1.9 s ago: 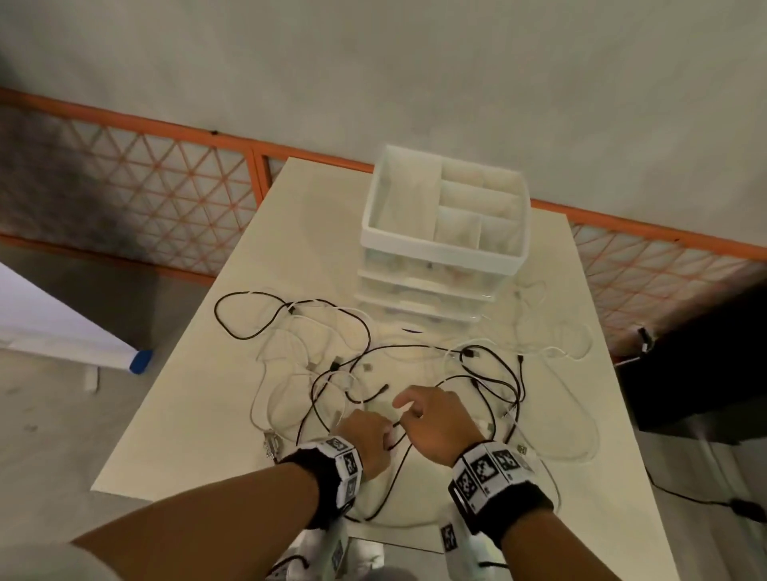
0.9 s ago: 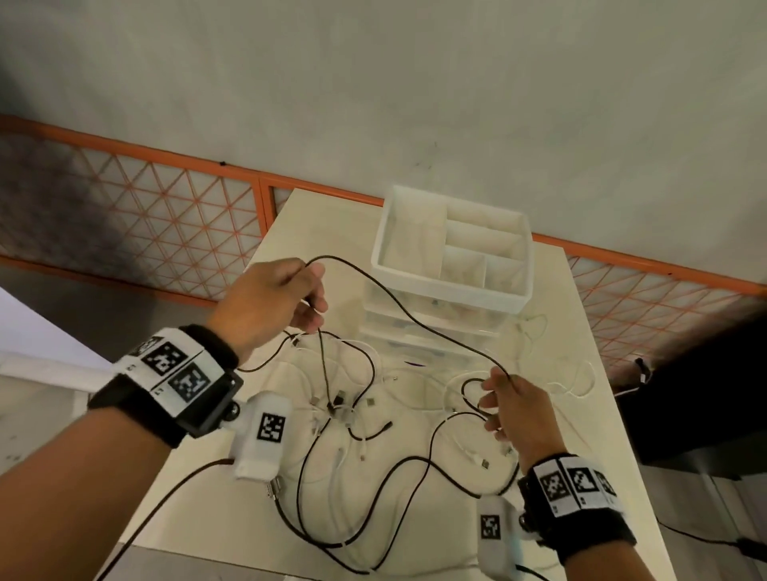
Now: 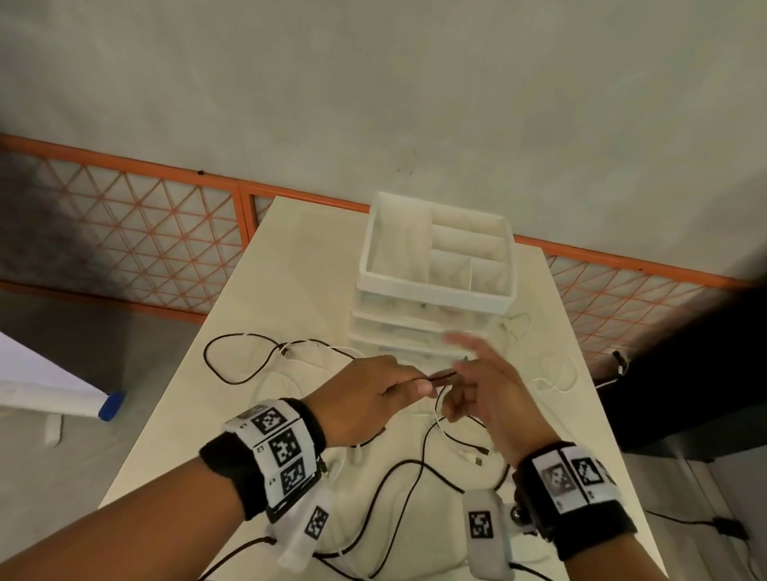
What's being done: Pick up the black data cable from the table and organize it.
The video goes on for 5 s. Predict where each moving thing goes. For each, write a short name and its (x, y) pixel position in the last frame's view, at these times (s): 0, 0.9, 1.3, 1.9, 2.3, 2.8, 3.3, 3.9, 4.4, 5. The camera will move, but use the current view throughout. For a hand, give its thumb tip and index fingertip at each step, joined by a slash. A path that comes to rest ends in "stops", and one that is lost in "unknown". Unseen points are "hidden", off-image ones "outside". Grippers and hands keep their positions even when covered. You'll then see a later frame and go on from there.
thin black data cable: (441, 377) (470, 372) (430, 461) (420, 353) (429, 366) (430, 336) (455, 299) (453, 366) (437, 363) (459, 306)
white data cable: hidden hidden hidden (424, 409) (428, 326) (443, 312) (437, 404) (530, 344) (541, 293) (500, 299)
left hand: (427, 377)/(437, 384) (336, 395)/(348, 412) (340, 499)/(318, 495) (363, 346)/(353, 362) (377, 319)/(397, 334) (394, 303)/(416, 318) (354, 226)/(367, 257) (427, 269)/(442, 304) (389, 390)/(381, 384) (436, 236)/(452, 257)
right hand: (452, 360)/(437, 346) (555, 342)/(576, 283) (492, 413)/(493, 382) (456, 409)/(459, 425) (471, 350)/(471, 375) (482, 333)/(473, 349) (526, 385)/(527, 395) (568, 227)/(538, 234) (633, 205)/(622, 199) (545, 275)/(545, 253)

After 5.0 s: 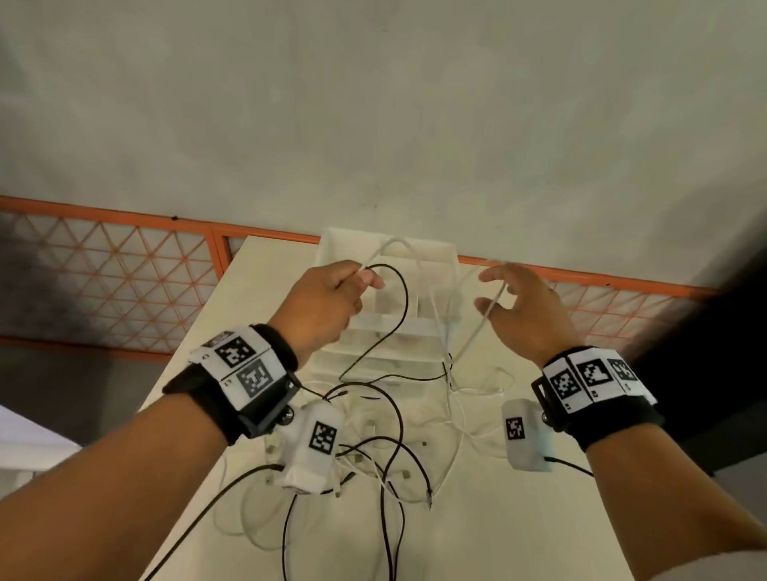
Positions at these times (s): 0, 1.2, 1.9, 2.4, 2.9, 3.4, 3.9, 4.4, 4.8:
thin black data cable: (389, 333) (443, 309) (433, 288) (428, 304) (414, 354) (422, 332) (419, 348) (424, 440) (398, 401)
white data cable: (437, 323) (473, 328) (451, 286) (451, 365) (415, 396) (424, 309) (453, 323) (459, 314) (401, 352)
left hand: (362, 268)/(380, 286) (340, 336)/(329, 371) (329, 354)/(335, 374) (334, 361)/(340, 373) (342, 323)/(346, 341) (362, 280)/(373, 286) (324, 371)/(329, 377) (312, 401)/(317, 415) (320, 345)/(333, 359)
right hand: (478, 297)/(476, 276) (538, 241)/(533, 277) (525, 236)/(532, 255) (489, 351)/(529, 289) (438, 405)/(430, 408) (448, 264)/(441, 274) (548, 245)/(553, 242) (541, 242)/(556, 204) (475, 369)/(505, 360)

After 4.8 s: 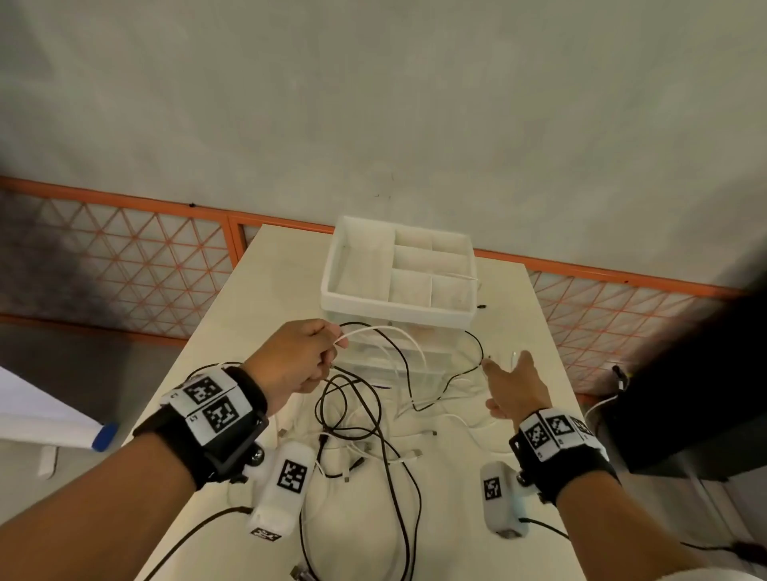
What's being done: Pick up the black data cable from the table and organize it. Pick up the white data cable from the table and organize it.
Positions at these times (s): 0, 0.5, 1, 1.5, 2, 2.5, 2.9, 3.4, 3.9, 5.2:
thin black data cable: (410, 389) (421, 351) (418, 363) (428, 318) (430, 364) (416, 395) (430, 346) (410, 358) (445, 364) (465, 373)
white data cable: (413, 341) (413, 333) (418, 363) (416, 319) (410, 354) (392, 369) (411, 340) (398, 352) (413, 353) (362, 388)
left hand: (333, 331)/(346, 346) (352, 270)/(370, 297) (342, 300)/(356, 320) (324, 357)/(337, 371) (301, 316)/(310, 332) (298, 310)/(306, 326) (338, 252)/(355, 283) (265, 304)/(279, 325) (381, 317)/(385, 341) (347, 393)/(344, 415)
right hand: (487, 361)/(518, 353) (434, 401)/(444, 425) (444, 458)/(442, 464) (471, 365)/(468, 361) (478, 442)/(479, 460) (480, 439)/(492, 416) (437, 435)/(410, 402) (502, 390)/(498, 404) (421, 353)/(439, 302) (395, 428)/(393, 431)

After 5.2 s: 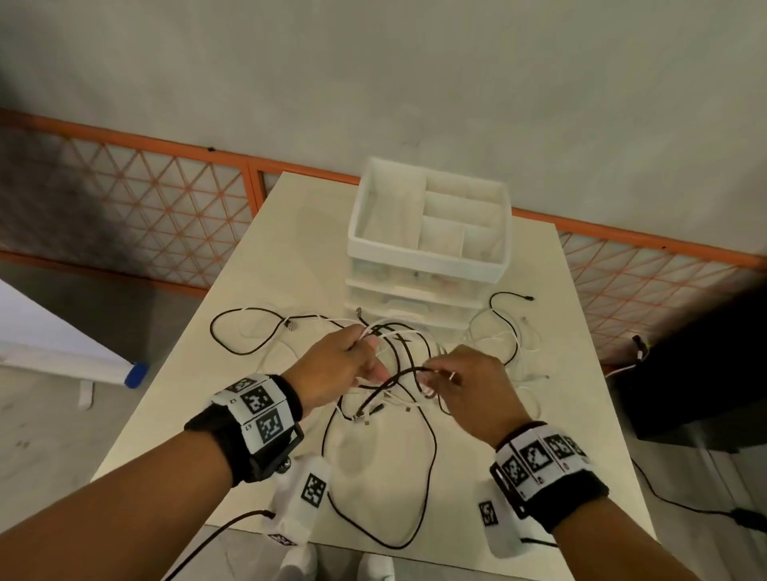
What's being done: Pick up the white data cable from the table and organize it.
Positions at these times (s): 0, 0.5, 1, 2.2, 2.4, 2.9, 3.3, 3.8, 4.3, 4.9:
thin black data cable: (497, 323) (459, 376) (443, 350) (435, 366) (437, 357) (446, 355) (446, 356) (457, 299) (466, 325) (470, 337)
white data cable: (389, 333) (428, 327) (425, 300) (440, 300) (441, 302) (450, 302) (434, 337) (462, 316) (472, 340) (459, 311)
thick black data cable: (401, 374) (447, 262) (454, 262) (532, 222) (518, 223) (519, 275) (451, 361) (465, 321) (468, 327) (480, 342)
second white data cable: hidden hidden hidden (436, 436) (436, 436) (436, 436) (436, 436) (436, 436) (436, 436) (436, 344)
left hand: (374, 337)/(371, 358) (387, 297)/(395, 319) (377, 253)/(366, 264) (367, 240)/(357, 278) (340, 240)/(332, 272) (357, 256)/(350, 287) (419, 269)/(404, 311) (392, 318)/(366, 351) (402, 340)/(371, 363) (396, 314)/(395, 339)
right hand: (420, 375)/(417, 377) (474, 271)/(467, 279) (482, 327)/(471, 364) (621, 143)/(586, 143) (567, 183)/(583, 166) (557, 261)/(571, 219) (459, 315)/(474, 261) (526, 296)/(528, 300) (502, 360)/(520, 345) (441, 384)/(439, 378)

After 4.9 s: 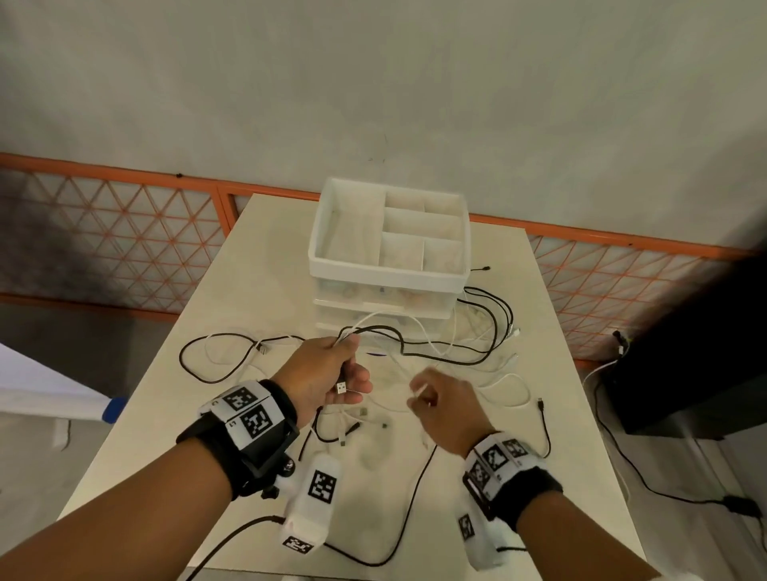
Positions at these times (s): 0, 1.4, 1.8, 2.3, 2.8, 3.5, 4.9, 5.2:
thin black data cable: (431, 351) (414, 343) (418, 370) (412, 341) (409, 366) (410, 377) (400, 375) (394, 382)
white data cable: (419, 326) (405, 317) (400, 328) (409, 295) (404, 337) (428, 313) (406, 318) (407, 329)
thick black data cable: (437, 357) (414, 356) (418, 376) (406, 354) (403, 367) (410, 369) (406, 368) (400, 371)
second white data cable: (395, 362) (425, 294) (441, 345) (418, 319) (428, 350) (423, 341) (466, 344) (422, 352)
left hand: (358, 334)/(357, 359) (311, 283)/(318, 298) (351, 319)/(324, 339) (329, 263)/(313, 281) (381, 280)/(388, 292) (369, 303)/(351, 311) (341, 280)/(315, 308) (351, 299)/(344, 336)
right hand: (412, 400)/(409, 394) (503, 297)/(508, 311) (471, 282)/(480, 307) (475, 322)/(476, 340) (430, 351)/(449, 374) (474, 363)/(475, 369) (507, 290)/(497, 257) (460, 342)/(457, 304)

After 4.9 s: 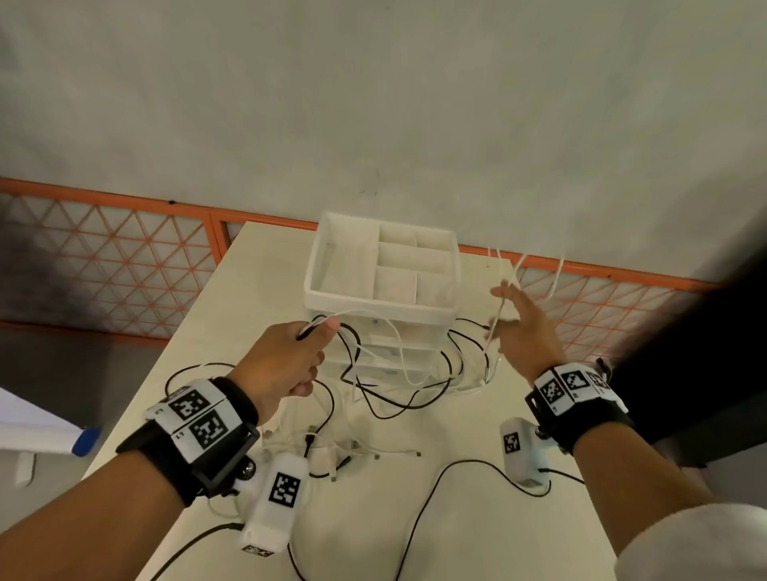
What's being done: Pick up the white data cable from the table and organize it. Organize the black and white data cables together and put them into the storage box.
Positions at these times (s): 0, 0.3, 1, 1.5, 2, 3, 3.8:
thin black data cable: (395, 411) (390, 418) (377, 410) (382, 421) (368, 415) (376, 384) (409, 378)
white data cable: (401, 353) (402, 364) (365, 419) (370, 413) (357, 400) (368, 379) hidden
thick black data cable: (401, 404) (396, 406) (378, 418) (382, 421) (368, 415) (379, 386) (409, 378)
second white data cable: (461, 381) (420, 390) (365, 419) (370, 413) (357, 400) (368, 379) hidden
long black data cable: (415, 525) (415, 525) (415, 525) outside (423, 423) (381, 472) (454, 431)
left hand: (338, 316)/(312, 343) (347, 334)/(340, 371) (360, 422)/(334, 442) (277, 533)/(309, 533) (347, 430)/(348, 430) (357, 325)/(378, 342) (427, 338)/(414, 369)
right hand: (497, 324)/(487, 291) (453, 375)/(450, 337) (371, 438)/(371, 391) (369, 431)/(376, 458) (356, 418)/(348, 445) (365, 399)/(370, 423) (383, 379)/(372, 382)

